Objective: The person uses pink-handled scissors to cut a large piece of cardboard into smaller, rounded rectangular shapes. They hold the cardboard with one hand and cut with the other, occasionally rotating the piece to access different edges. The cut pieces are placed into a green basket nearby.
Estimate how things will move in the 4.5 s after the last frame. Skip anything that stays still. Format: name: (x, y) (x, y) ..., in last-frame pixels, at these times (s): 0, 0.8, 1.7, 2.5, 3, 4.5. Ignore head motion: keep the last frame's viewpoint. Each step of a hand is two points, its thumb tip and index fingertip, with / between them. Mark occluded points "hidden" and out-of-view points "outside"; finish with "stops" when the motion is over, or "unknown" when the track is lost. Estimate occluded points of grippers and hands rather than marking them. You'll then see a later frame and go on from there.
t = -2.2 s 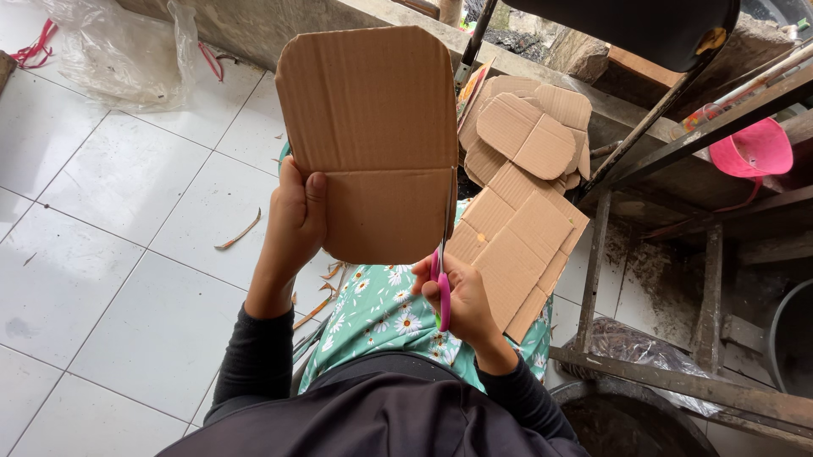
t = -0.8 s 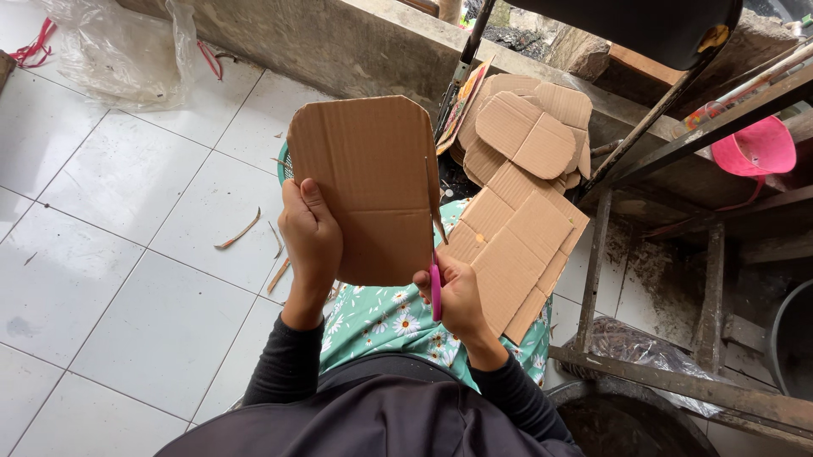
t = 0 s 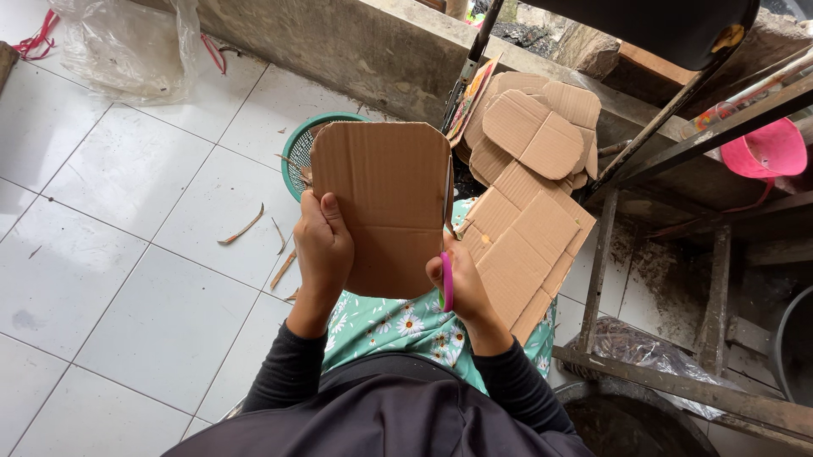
pink-handled scissors: (447, 241) (451, 233) (439, 200) (403, 155) (560, 264) (435, 307)
wide rounded cardboard piece: (382, 209) (387, 212) (360, 198) (292, 148) (474, 165) (520, 171)
long rectangular cardboard piece: (523, 258) (523, 258) (523, 258) (523, 258) (523, 258) (340, 222)
left hand: (328, 193)/(328, 208) (334, 196)/(332, 206) (315, 171)/(301, 182) (257, 124)/(253, 138) (444, 170)/(447, 169) (345, 146)/(341, 158)
right hand: (429, 256)/(416, 235) (434, 248)/(428, 256) (424, 235)/(419, 233) (398, 172)/(390, 191) (547, 270)/(522, 272) (424, 330)/(415, 317)

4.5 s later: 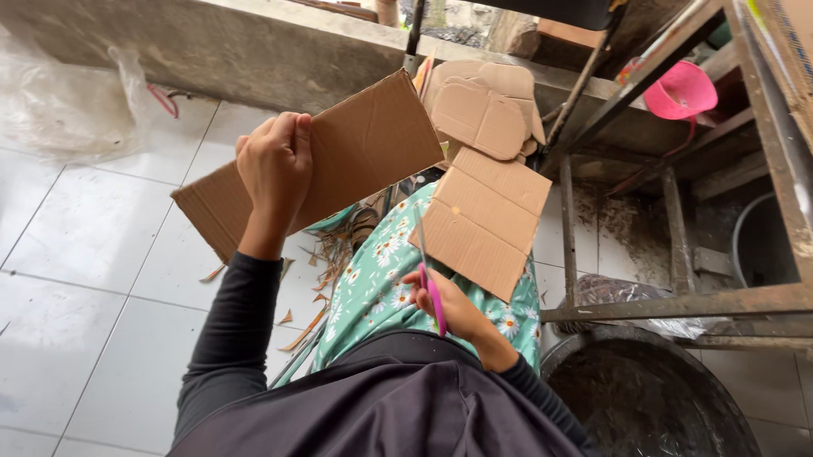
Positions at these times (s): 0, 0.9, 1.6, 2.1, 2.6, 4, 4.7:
pink-handled scissors: (424, 267) (353, 203) (335, 187) (341, 194) (336, 196) (325, 151) (341, 167)
long rectangular cardboard piece: (311, 165) (252, 164) (234, 170) (246, 157) (261, 156) (236, 151) (205, 146)
left hand: (307, 113)/(305, 128) (269, 104)/(268, 118) (253, 113)/(248, 117) (307, 171)/(310, 171) (303, 169)/(304, 174) (298, 150)/(302, 155) (301, 166)/(304, 157)
right hand: (417, 289)/(407, 281) (347, 210)/(347, 231) (331, 192)/(341, 221) (336, 201)/(338, 228) (345, 201)/(325, 223) (313, 156)/(328, 183) (330, 182)/(332, 184)

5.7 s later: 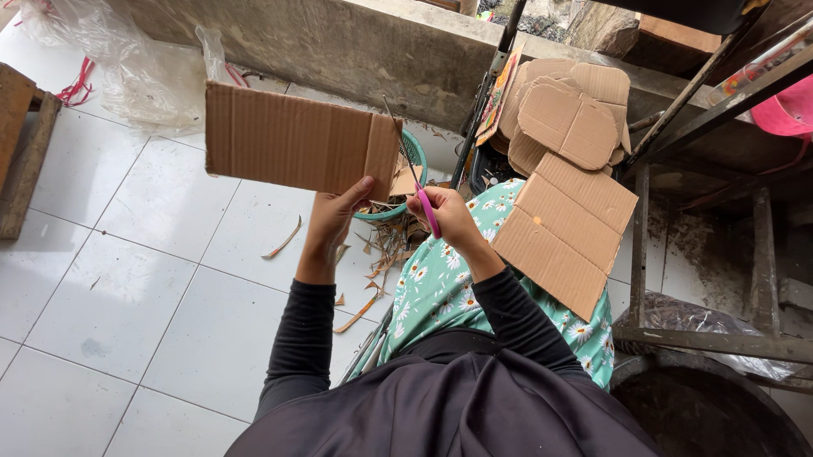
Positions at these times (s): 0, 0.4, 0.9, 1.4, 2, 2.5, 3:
pink-handled scissors: (418, 185) (415, 185) (399, 191) (382, 206) (416, 175) (418, 180) (430, 171)
long rectangular cardboard piece: (301, 141) (290, 134) (279, 178) (294, 189) (340, 168) (327, 164) (310, 158)
left hand: (366, 181)/(365, 172) (357, 187)/(353, 180) (308, 163)/(329, 154) (337, 177)/(364, 178) (360, 191)/(387, 177) (354, 188)/(377, 175) (332, 184)/(351, 184)
right hand: (408, 200)/(411, 211) (410, 201)/(411, 213) (390, 208)/(382, 215) (378, 222)/(375, 232) (424, 186)/(396, 205) (414, 188)/(401, 210) (429, 179)/(416, 202)

